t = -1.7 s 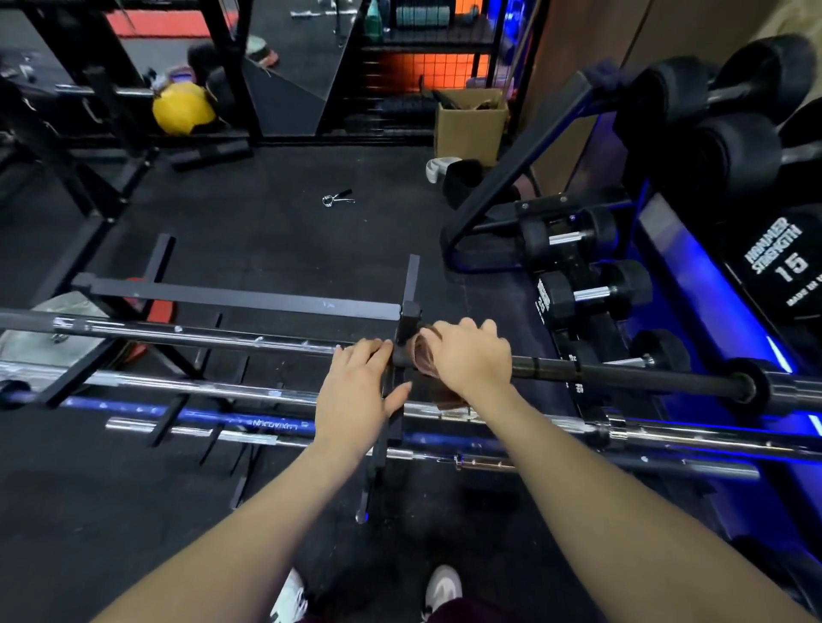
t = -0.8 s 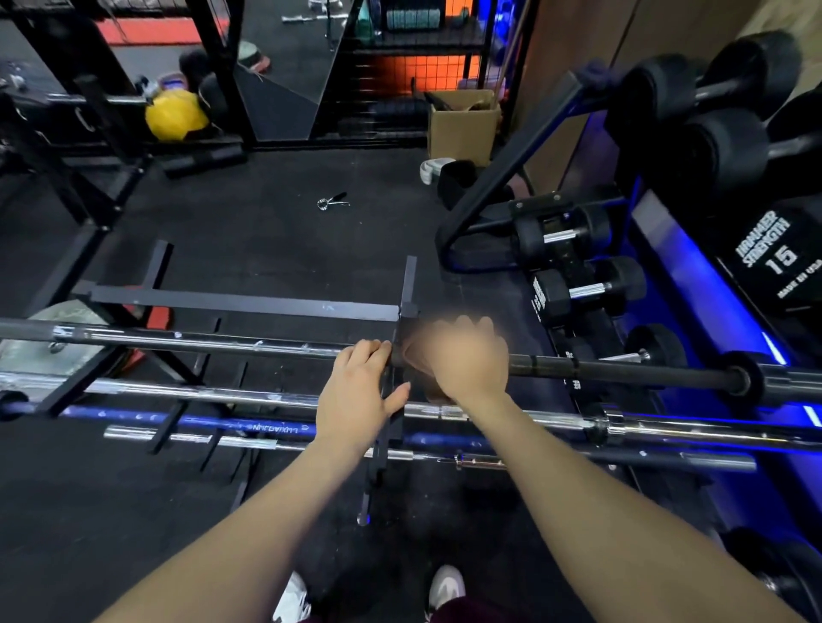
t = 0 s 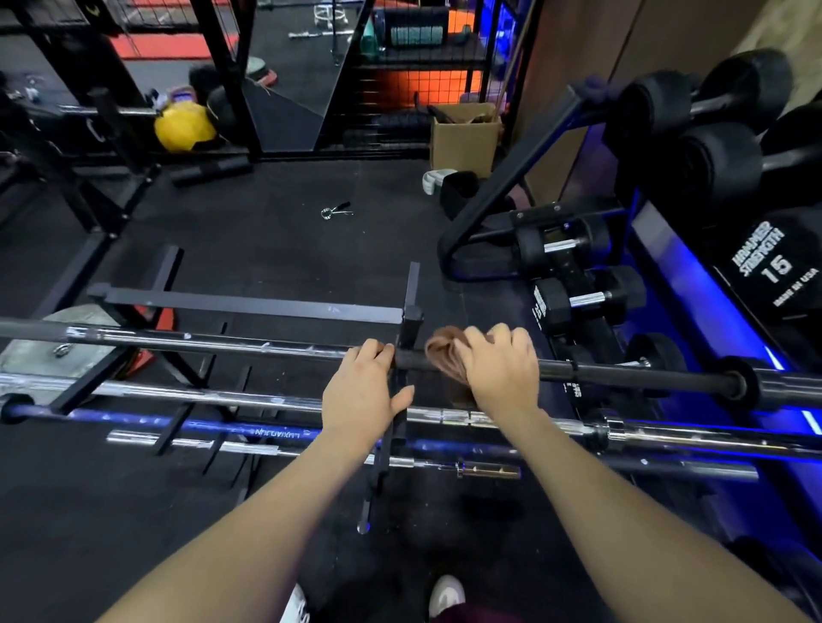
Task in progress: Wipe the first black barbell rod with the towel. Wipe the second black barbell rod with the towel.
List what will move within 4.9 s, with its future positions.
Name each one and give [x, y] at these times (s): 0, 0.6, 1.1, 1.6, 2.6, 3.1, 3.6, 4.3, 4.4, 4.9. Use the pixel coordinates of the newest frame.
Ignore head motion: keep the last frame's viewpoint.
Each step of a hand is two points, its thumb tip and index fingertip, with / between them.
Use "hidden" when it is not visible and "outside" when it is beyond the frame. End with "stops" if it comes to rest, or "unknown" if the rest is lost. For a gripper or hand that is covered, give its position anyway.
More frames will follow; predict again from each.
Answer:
brown towel: [448, 355] [471, 355] [518, 380] [568, 382] [541, 351] [560, 307] [588, 309] [588, 317] [591, 312] [533, 346]
left hand: [413, 378]/[392, 335] [416, 384]/[394, 343] [460, 344]/[462, 321] [535, 335]/[543, 338] [558, 279]/[548, 292] [538, 231]/[576, 227] [554, 243]/[583, 184] [531, 274]/[525, 258] [540, 272]/[518, 268] [527, 297]/[540, 295]
right hand: [461, 338]/[474, 341] [485, 328]/[498, 331] [555, 346]/[534, 349] [613, 336]/[589, 322] [583, 316]/[591, 309] [586, 328]/[565, 314] [709, 276]/[659, 274] [641, 312]/[682, 309] [644, 297]/[693, 311] [565, 321]/[567, 294]

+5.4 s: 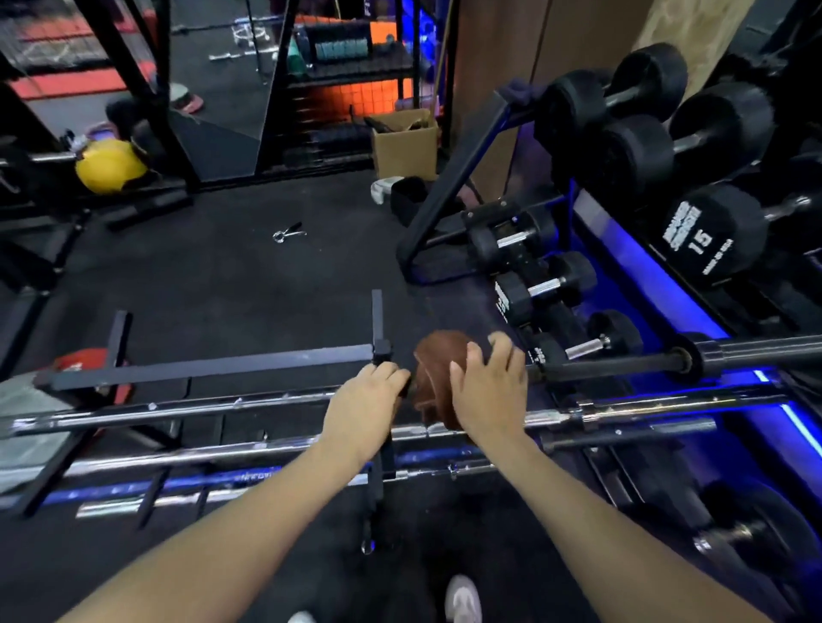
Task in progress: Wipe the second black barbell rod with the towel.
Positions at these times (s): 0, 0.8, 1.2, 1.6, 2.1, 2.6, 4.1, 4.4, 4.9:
left hand: [397, 395]/[407, 372] [394, 413]/[398, 382] [396, 415]/[399, 385] [392, 419]/[397, 392] [389, 419]/[388, 387] [390, 422]/[389, 388] [389, 420]/[391, 394] [387, 428]/[389, 390] [332, 410]/[340, 376]
right hand: [455, 371]/[473, 348] [429, 376]/[439, 366] [433, 390]/[436, 373] [427, 402]/[428, 380] [431, 391]/[434, 371] [426, 391]/[433, 372] [431, 421]/[424, 378] [420, 383]/[421, 362] [413, 410]/[410, 379]

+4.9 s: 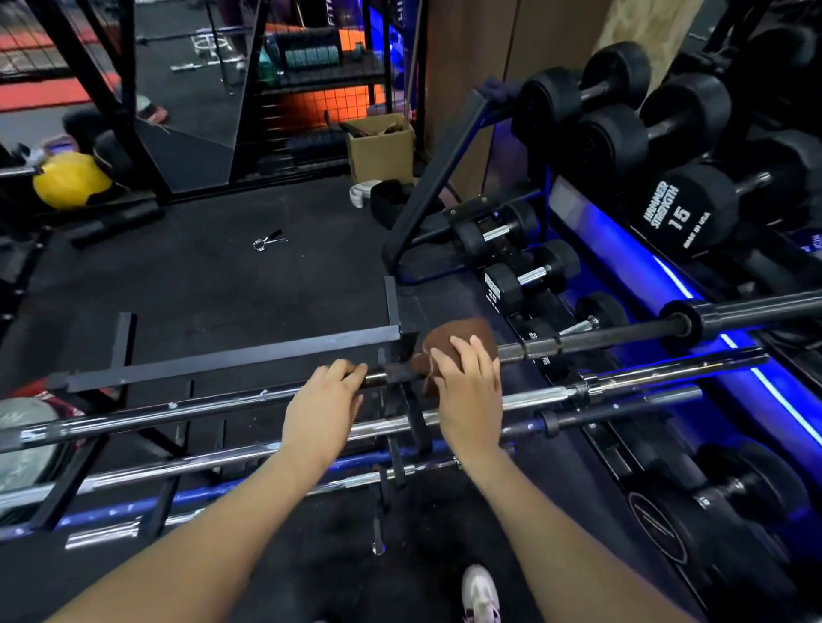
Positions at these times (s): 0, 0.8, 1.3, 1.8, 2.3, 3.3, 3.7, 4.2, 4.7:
brown towel: [455, 351] [432, 350] [454, 335] [382, 364] [311, 395] [342, 373] [347, 372] [333, 378] [331, 378]
left hand: [361, 391]/[365, 357] [315, 416]/[355, 379] [344, 368]/[370, 345] [309, 387]/[338, 352] [260, 390]/[270, 364] [235, 400]/[262, 363] [232, 435]/[256, 393] [201, 433]/[207, 401] [196, 448]/[210, 403]
right hand: [439, 386]/[434, 356] [439, 332]/[446, 332] [448, 363]/[447, 341] [373, 409]/[362, 399] [317, 388]/[307, 369] [353, 387]/[342, 350] [362, 391]/[352, 354] [317, 395]/[321, 363] [317, 398]/[313, 358]

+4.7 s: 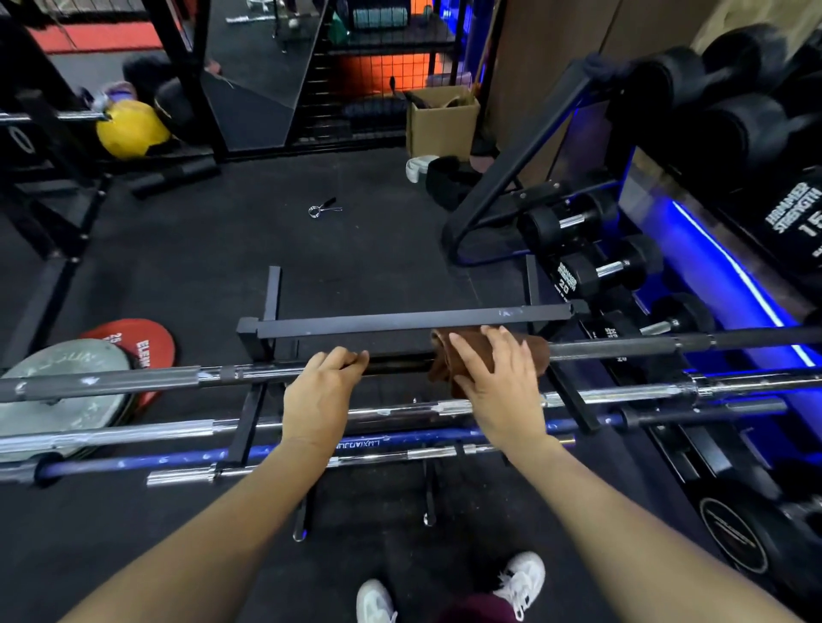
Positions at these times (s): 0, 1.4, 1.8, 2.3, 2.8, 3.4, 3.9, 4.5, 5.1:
brown towel: [480, 355] [489, 361] [416, 366] [381, 364] [336, 369] [339, 363] [356, 373] [363, 369] [306, 370]
left hand: [342, 408]/[359, 366] [328, 417]/[354, 371] [339, 387]/[357, 362] [271, 388]/[281, 356] [266, 399]/[281, 360] [257, 412]/[275, 381] [256, 403]/[274, 369] [261, 403]/[277, 365] [171, 386]/[186, 357]
right hand: [462, 373]/[463, 332] [466, 382]/[463, 340] [380, 386]/[378, 345] [349, 380]/[348, 353] [307, 394]/[306, 364] [306, 387]/[310, 361] [325, 360]/[344, 345] [336, 391]/[336, 352] [283, 388]/[281, 344]

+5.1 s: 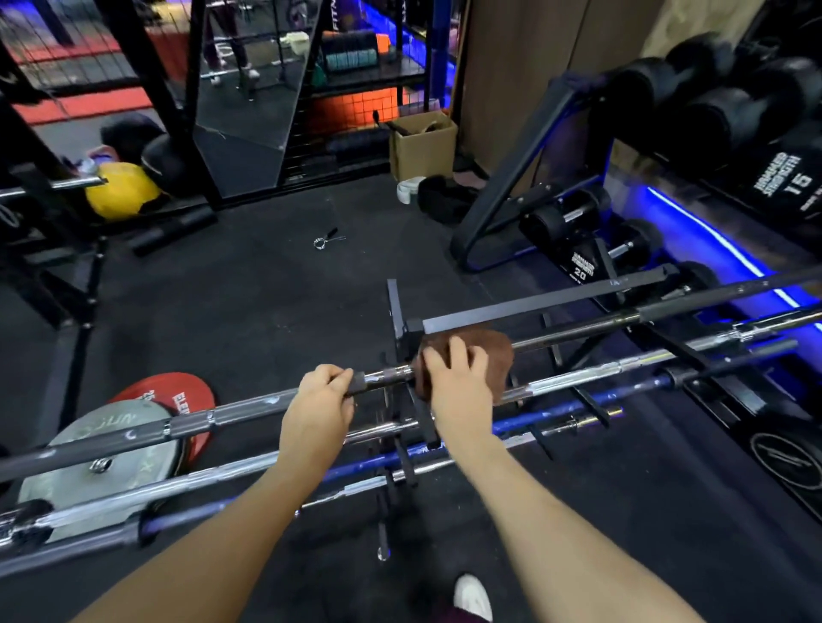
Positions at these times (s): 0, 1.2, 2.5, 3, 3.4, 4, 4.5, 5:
brown towel: [462, 360] [394, 372] [382, 378] [384, 382] [377, 383] [369, 384] stops
left hand: [348, 393]/[348, 368] [336, 407]/[348, 387] [319, 399]/[312, 380] [321, 395]/[320, 384] [311, 399]/[316, 392] [276, 404]/[271, 383] [278, 402]/[278, 382] [276, 401]/[278, 380]
right hand: [446, 379]/[433, 342] [387, 385]/[365, 367] [364, 381]/[355, 365] [366, 409]/[352, 374] [347, 398]/[344, 371] [334, 413]/[330, 376] [329, 386]/[337, 371] [324, 385]/[335, 373]

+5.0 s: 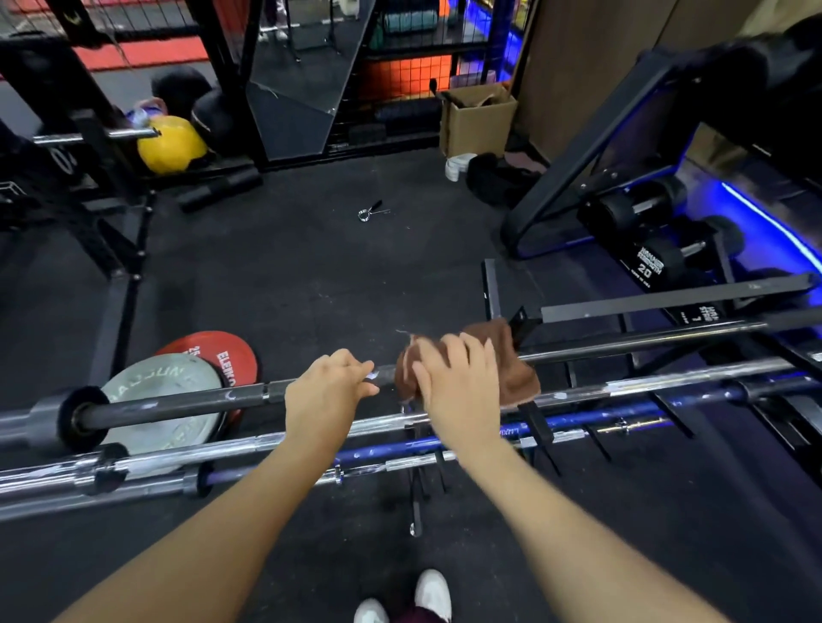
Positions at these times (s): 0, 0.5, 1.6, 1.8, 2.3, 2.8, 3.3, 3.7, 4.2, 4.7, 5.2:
brown towel: [467, 365] [466, 365] [458, 357] [458, 363] [490, 364] [508, 372] [475, 374] [455, 366] [443, 369] stops
left hand: [375, 375]/[374, 353] [375, 377]/[371, 357] [374, 368]/[367, 357] [374, 369]/[367, 356] [374, 374]/[364, 364] [372, 373]/[364, 367] [371, 373]/[362, 370] [376, 370]/[372, 351] [376, 371]/[370, 362] stops
right hand: [424, 363]/[430, 352] [427, 366]/[422, 338] [429, 387]/[425, 354] [426, 366]/[426, 352] [495, 394]/[485, 350] [529, 367]/[527, 333] [476, 381]/[471, 346] [426, 383]/[426, 354] [427, 334]/[435, 337] [423, 339]/[430, 333] [414, 335]/[425, 346]

